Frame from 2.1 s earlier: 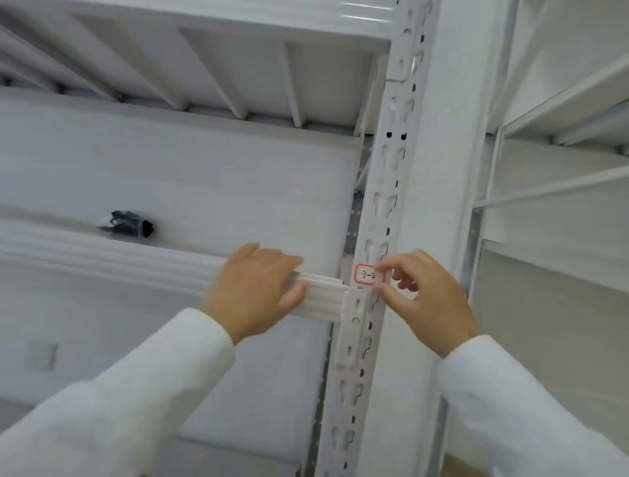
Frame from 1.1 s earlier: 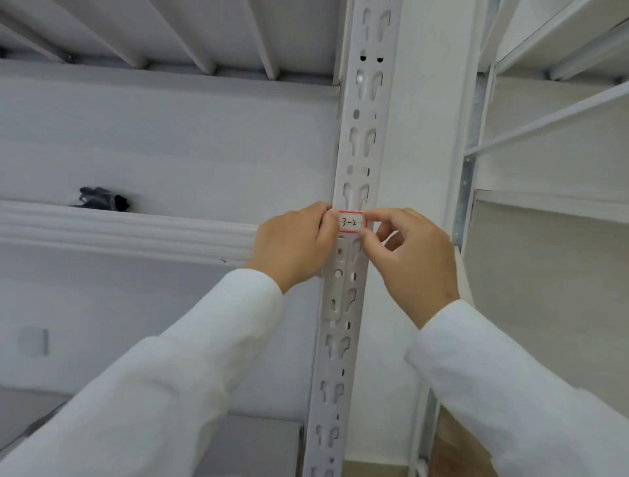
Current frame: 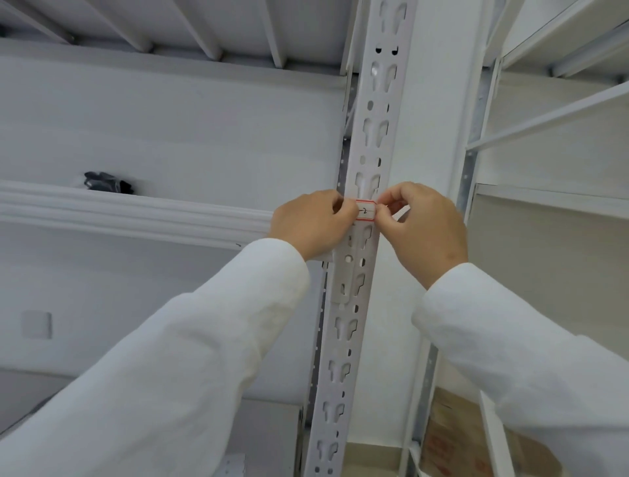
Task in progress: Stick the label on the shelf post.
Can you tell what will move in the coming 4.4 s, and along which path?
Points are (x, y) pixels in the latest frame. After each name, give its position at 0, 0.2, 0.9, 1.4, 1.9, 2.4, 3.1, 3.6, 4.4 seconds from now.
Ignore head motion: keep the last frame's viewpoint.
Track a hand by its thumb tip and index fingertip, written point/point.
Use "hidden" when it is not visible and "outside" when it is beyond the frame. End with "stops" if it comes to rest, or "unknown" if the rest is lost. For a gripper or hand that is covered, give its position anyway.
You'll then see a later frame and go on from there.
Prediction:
left hand: (348, 194)/(333, 220) (348, 195)/(335, 221) (361, 196)/(335, 221) (367, 211)/(341, 220) stops

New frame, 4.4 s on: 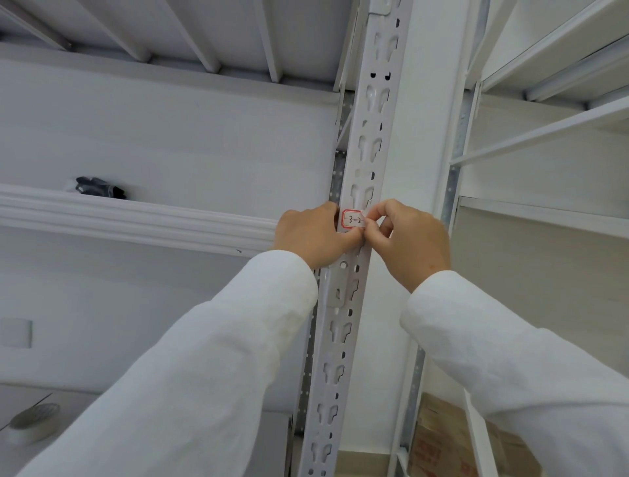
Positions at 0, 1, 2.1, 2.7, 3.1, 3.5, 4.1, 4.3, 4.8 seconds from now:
left hand: (363, 219)/(336, 226) (363, 224)/(339, 224) (357, 222)/(339, 225) (357, 222)/(336, 229) (351, 234)/(338, 225) (353, 230)/(339, 223) stops
right hand: (369, 217)/(368, 220) (364, 212)/(361, 211) (350, 209)/(347, 205) (348, 212)/(348, 212) (344, 220)/(342, 221) (347, 212)/(347, 211) (347, 217)/(346, 220) (351, 213)/(347, 208) (351, 212)/(341, 205)

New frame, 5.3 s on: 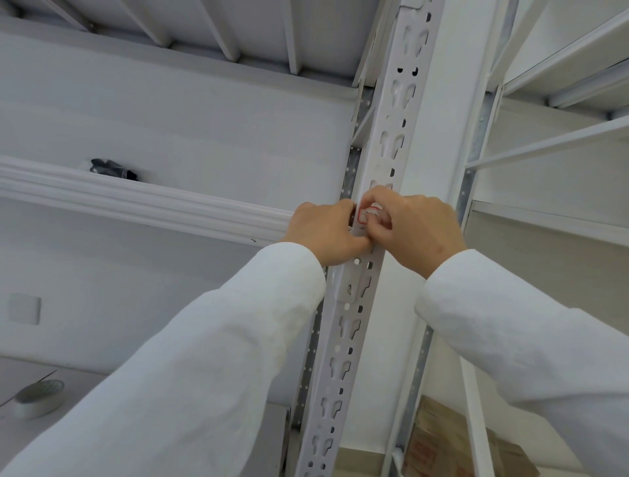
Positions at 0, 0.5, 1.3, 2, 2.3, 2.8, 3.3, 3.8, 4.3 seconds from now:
right hand: (369, 208)/(364, 203) (367, 205)/(361, 191) (362, 206)/(361, 202) (373, 216)/(367, 206) (367, 210)/(364, 205) (372, 216)/(361, 203) (363, 205)/(365, 200) (367, 209)/(366, 208) (373, 221)/(376, 210)

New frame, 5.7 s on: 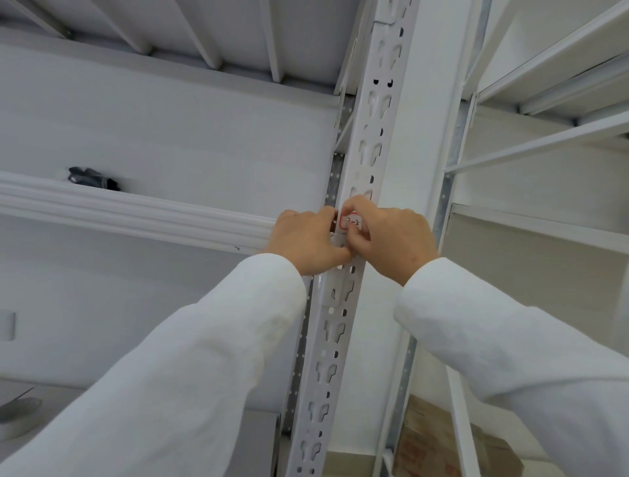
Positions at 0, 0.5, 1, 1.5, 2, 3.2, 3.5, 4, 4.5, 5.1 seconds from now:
right hand: (352, 218)/(346, 209) (358, 220)/(346, 202) (355, 227)/(344, 210) (348, 223)/(347, 210) (341, 202)/(348, 197) (375, 227)/(369, 215) (350, 224)/(352, 205) (347, 221)/(342, 200) (352, 216)/(347, 222) (349, 217)/(352, 219)

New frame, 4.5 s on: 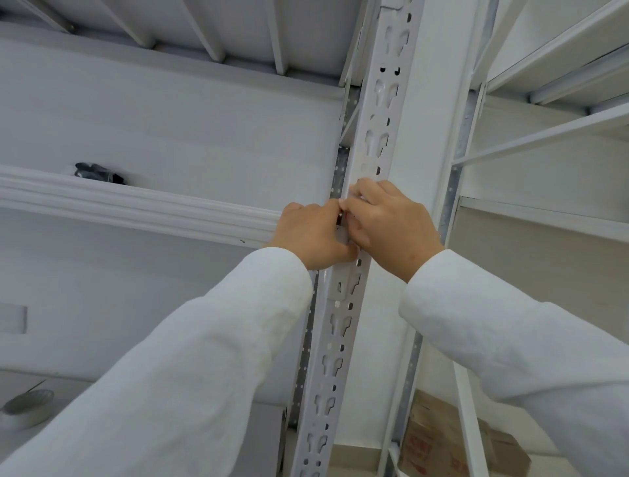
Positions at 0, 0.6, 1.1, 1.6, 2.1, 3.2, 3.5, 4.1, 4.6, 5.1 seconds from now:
right hand: (358, 208)/(353, 214) (355, 209)/(358, 211) (353, 206)/(353, 207) (353, 216)/(354, 211) (351, 214)/(354, 216) (351, 210)/(353, 207) (358, 206)/(356, 207) (351, 208)/(350, 203) (349, 217)/(356, 196) (351, 208)/(349, 194)

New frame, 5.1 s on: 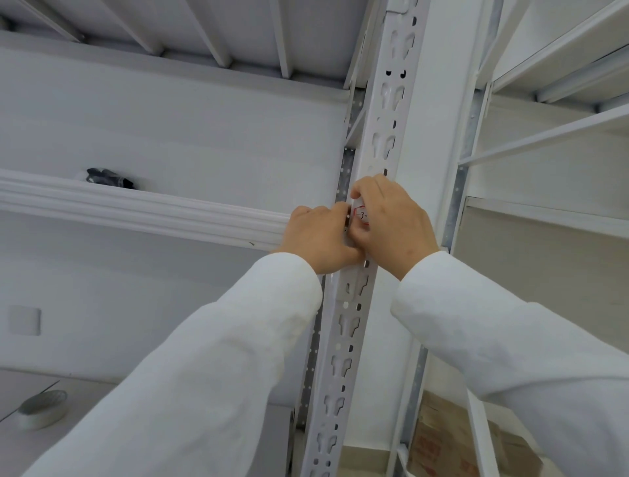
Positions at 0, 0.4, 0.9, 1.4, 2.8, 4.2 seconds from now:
right hand: (359, 210)/(357, 196) (356, 212)/(356, 190) (358, 206)/(351, 190) (360, 206)/(353, 186) (363, 207)/(359, 188) (363, 200)/(363, 181)

